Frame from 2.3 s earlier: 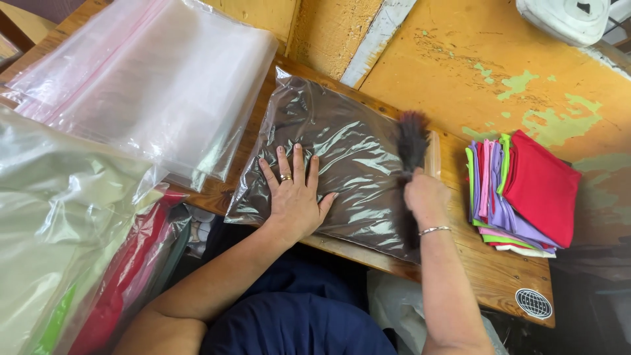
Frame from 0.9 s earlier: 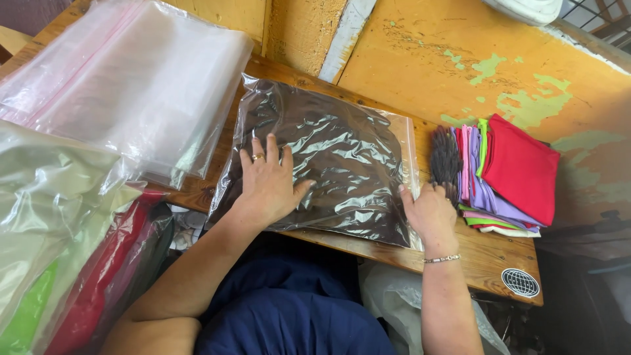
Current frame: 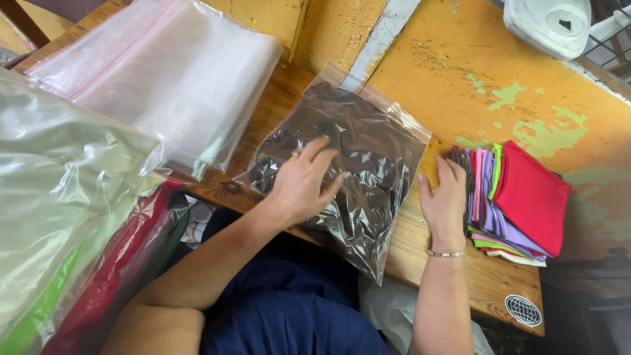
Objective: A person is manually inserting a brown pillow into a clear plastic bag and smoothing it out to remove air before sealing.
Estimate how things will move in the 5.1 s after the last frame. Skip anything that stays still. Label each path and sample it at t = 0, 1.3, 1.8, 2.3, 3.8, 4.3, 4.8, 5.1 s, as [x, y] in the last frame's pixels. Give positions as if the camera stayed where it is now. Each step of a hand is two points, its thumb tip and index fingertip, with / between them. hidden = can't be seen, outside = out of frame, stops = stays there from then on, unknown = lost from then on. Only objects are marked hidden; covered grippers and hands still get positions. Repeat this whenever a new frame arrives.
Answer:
brown pillow in clear plastic bag: [340, 170] [344, 169] [342, 168] [344, 166] [360, 162] [382, 140] [360, 165] [363, 165]
black and red feather duster: [457, 182] [330, 166] [441, 171] [435, 168] [386, 188] [396, 219] [396, 304] [393, 165]
left hand: [345, 175]/[335, 153] [332, 195]/[316, 177] [338, 193]/[328, 161] [338, 192]/[328, 159] [384, 129]/[389, 116] [387, 201]/[401, 185] [360, 171]/[348, 142] [367, 171]/[357, 126]
right hand: [421, 176]/[438, 157] [363, 211]/[359, 192] [443, 198]/[448, 188] [442, 204]/[442, 196] [412, 230]/[408, 212] [400, 220]/[397, 211] outside/[466, 331] [424, 225]/[428, 202]

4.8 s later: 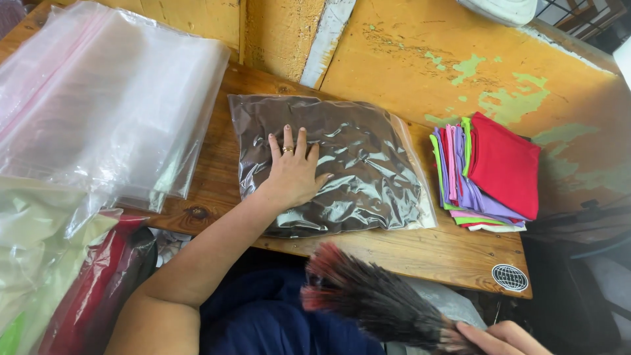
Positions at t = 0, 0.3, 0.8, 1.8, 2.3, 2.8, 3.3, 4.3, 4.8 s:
black and red feather duster: [386, 304] [361, 166] [395, 157] [413, 161] [363, 159] [319, 192] [421, 179] [415, 181] [303, 193]
left hand: [331, 173]/[315, 144] [336, 174]/[319, 129] [318, 178]/[299, 125] [317, 178]/[299, 126] [317, 178]/[302, 129] [322, 173]/[305, 129] [324, 171]/[309, 132] [323, 168]/[309, 138] [307, 169]/[293, 127]
right hand: outside/[458, 324] [400, 225]/[402, 200] [405, 191]/[407, 189] [410, 181]/[416, 181] [376, 198]/[377, 187] [334, 222]/[332, 199] [420, 198]/[424, 193] [403, 235]/[418, 213] [327, 233]/[329, 210]

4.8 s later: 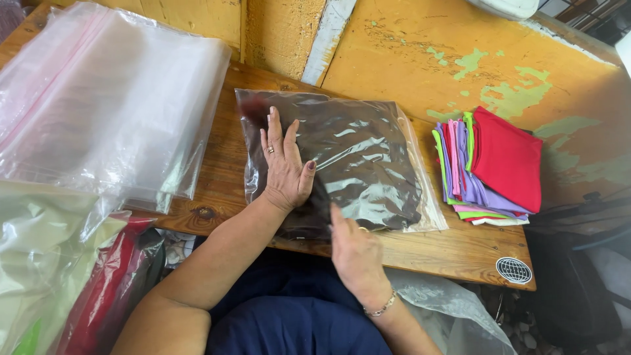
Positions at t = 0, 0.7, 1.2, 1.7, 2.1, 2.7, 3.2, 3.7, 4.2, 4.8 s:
black and red feather duster: [308, 187] [312, 191] [387, 159] [379, 149] [362, 155] [397, 171] [411, 188] [350, 162] [322, 183] [332, 173]
left hand: [312, 163]/[297, 121] [319, 163]/[301, 125] [320, 163]/[304, 127] [320, 163]/[305, 126] [317, 164]/[302, 127] [315, 162]/[304, 125] [317, 161]/[306, 126] [321, 162]/[306, 127] [319, 162]/[303, 128] [325, 174]/[305, 154]
right hand: [332, 226]/[333, 204] [346, 243]/[343, 219] [393, 212]/[395, 200] [387, 203]/[391, 190] [388, 214]/[389, 199] [408, 234]/[412, 217] [421, 255]/[426, 238] [390, 222]/[387, 208] [361, 235]/[358, 217] [377, 235]/[376, 216]

